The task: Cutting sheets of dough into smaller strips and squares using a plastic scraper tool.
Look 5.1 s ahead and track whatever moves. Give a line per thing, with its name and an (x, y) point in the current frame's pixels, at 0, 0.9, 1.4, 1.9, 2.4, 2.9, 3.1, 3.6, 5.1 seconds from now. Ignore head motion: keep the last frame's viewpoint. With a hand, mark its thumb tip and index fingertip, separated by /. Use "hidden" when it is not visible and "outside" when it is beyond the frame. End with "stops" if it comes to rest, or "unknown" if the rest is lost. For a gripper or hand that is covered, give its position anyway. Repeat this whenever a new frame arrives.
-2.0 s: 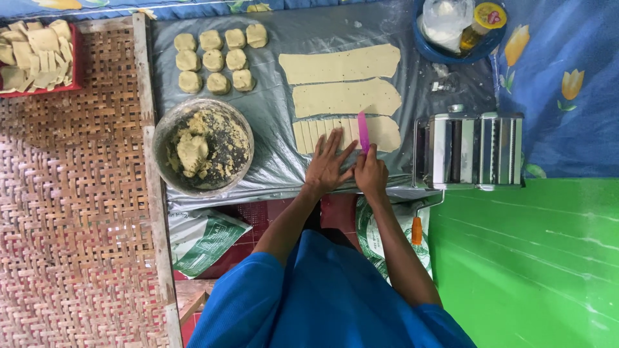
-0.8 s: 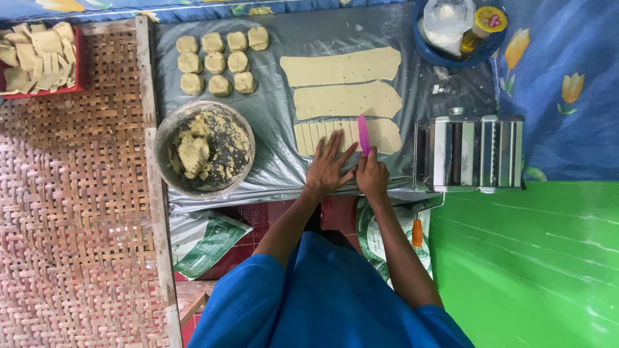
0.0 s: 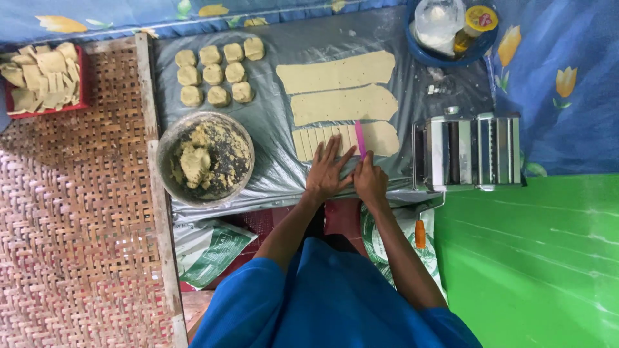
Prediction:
pink plastic scraper: (361, 140) (363, 153) (364, 164) (372, 138) (371, 139) (370, 140) (368, 136) (368, 140) (379, 138)
left hand: (354, 178)/(357, 147) (355, 176)/(356, 148) (355, 177)/(356, 149) (356, 185)/(363, 156) (357, 183)/(365, 159) (357, 185)/(366, 158) (356, 187)/(365, 158) (358, 186)/(365, 158) (361, 182)/(360, 156)
right hand: (359, 164)/(367, 152) (364, 176)/(369, 168) (363, 186)/(370, 177) (368, 160)/(375, 151) (365, 157)/(373, 150) (367, 158)/(375, 150) (366, 155)/(374, 146) (365, 161)/(373, 150) (375, 156)/(382, 148)

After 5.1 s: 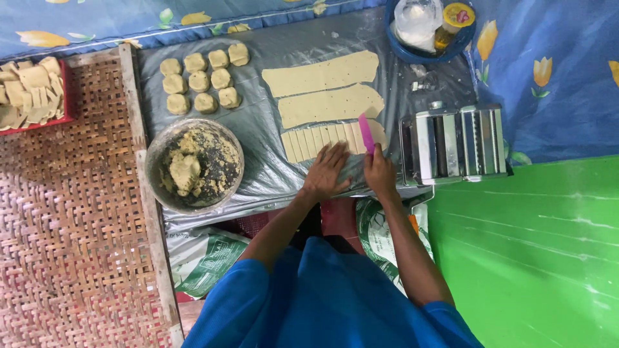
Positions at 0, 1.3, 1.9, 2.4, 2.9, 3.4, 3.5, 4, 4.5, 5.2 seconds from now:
pink plastic scraper: (368, 135) (363, 133) (364, 141) (373, 166) (376, 138) (371, 134) (371, 134) (370, 131) (374, 150) (385, 152)
left hand: (353, 180)/(350, 154) (360, 174)/(360, 140) (362, 173)/(359, 140) (364, 177)/(367, 146) stops
right hand: (365, 153)/(371, 145) (361, 153)/(368, 144) (363, 161)/(369, 152) (375, 184)/(381, 175) (372, 156)/(379, 151) (372, 153)/(378, 148) (369, 154)/(379, 147) (366, 152)/(379, 143) (366, 175)/(383, 163) (385, 173)/(388, 169)

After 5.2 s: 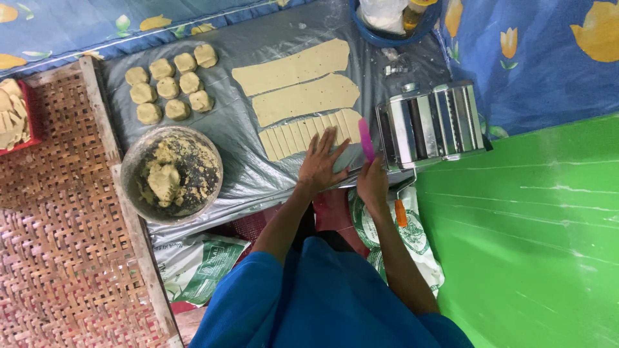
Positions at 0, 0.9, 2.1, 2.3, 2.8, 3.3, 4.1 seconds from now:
pink plastic scraper: (367, 141) (360, 121) (368, 147) (365, 137) (362, 130) (342, 145) (296, 176)
left hand: (349, 172)/(351, 140) (352, 171)/(351, 138) (352, 172)/(353, 140) (353, 173)/(353, 140) (352, 175)/(352, 141) (344, 160)/(337, 137) (282, 188)/(266, 170)
right hand: (368, 161)/(371, 157) (360, 142)/(370, 136) (369, 171)/(377, 167) (367, 158)/(376, 154) (362, 150)/(371, 145) (351, 164)/(354, 158) (371, 134)/(369, 122)

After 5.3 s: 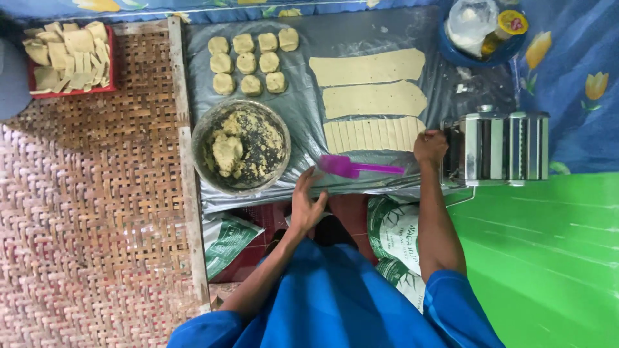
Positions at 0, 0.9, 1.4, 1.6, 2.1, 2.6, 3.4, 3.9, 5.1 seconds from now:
pink plastic scraper: (355, 167) (355, 167) (355, 167) (355, 167) (355, 167) (355, 167) (353, 158) (334, 116) (325, 116)
rounded dough offcut: (422, 131) (357, 143) (331, 143) (310, 151) (276, 168) hidden hidden hidden hidden
left hand: (325, 193)/(323, 177) (358, 143)/(363, 140) (321, 147)/(329, 148) (305, 154)/(311, 151) (283, 163)/(285, 162) (246, 171)/(246, 156) (317, 121)/(319, 116) (316, 114)/(312, 112) (317, 111)/(315, 107)
right hand: (425, 133)/(425, 135) (355, 147)/(352, 144) (328, 150)/(320, 138) (313, 157)/(301, 145) (285, 168)/(277, 164) (314, 164)/(309, 150) (360, 173)/(358, 164) (333, 129)/(334, 123) (323, 138)/(330, 134)

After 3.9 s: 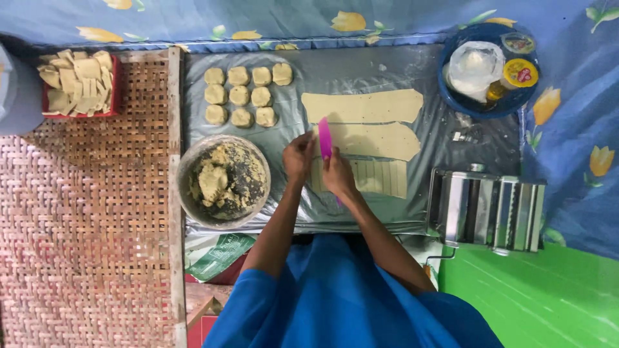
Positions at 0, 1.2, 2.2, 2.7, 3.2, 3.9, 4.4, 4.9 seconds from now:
pink plastic scraper: (327, 147) (317, 145) (317, 163) (314, 163) (327, 144) (323, 139) stops
thin dough offcut: hidden (316, 137) (315, 139) (278, 150) hidden hidden hidden hidden
left hand: (314, 138)/(311, 134) (316, 134)/(315, 129) (319, 136)/(315, 131) (284, 160)/(279, 157) (243, 181)/(238, 176) (309, 155)/(309, 147) (317, 145)/(317, 132) (319, 148)/(317, 134)
right hand: (326, 158)/(329, 151) (315, 165)/(323, 161) (318, 181)/(323, 179) (316, 180)/(319, 173) (325, 161)/(326, 156) (325, 152)/(327, 149) stops

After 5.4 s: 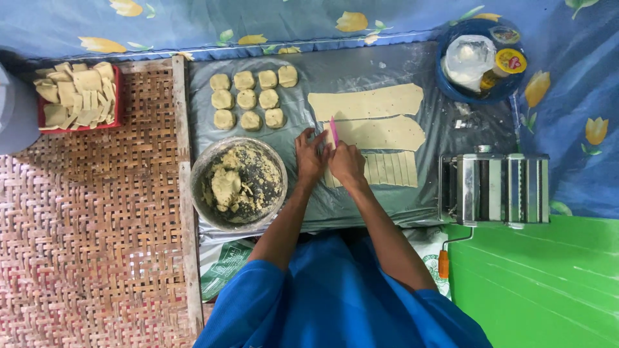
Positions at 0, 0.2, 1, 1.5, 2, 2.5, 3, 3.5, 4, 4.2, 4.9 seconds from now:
pink plastic scraper: (335, 133) (335, 142) (339, 162) (338, 138) (341, 134) (339, 133) (339, 131) (339, 132) (341, 141) (342, 149) (349, 161)
right hand: (332, 149)/(336, 150) (335, 158)/(337, 160) (339, 181)/(341, 180) (337, 155)/(339, 154) (340, 151)/(342, 149) (338, 151)/(340, 146) (339, 148)/(340, 144) (339, 148)/(339, 147) (342, 160)/(343, 155) (346, 166)/(346, 161) (348, 178)/(349, 174)

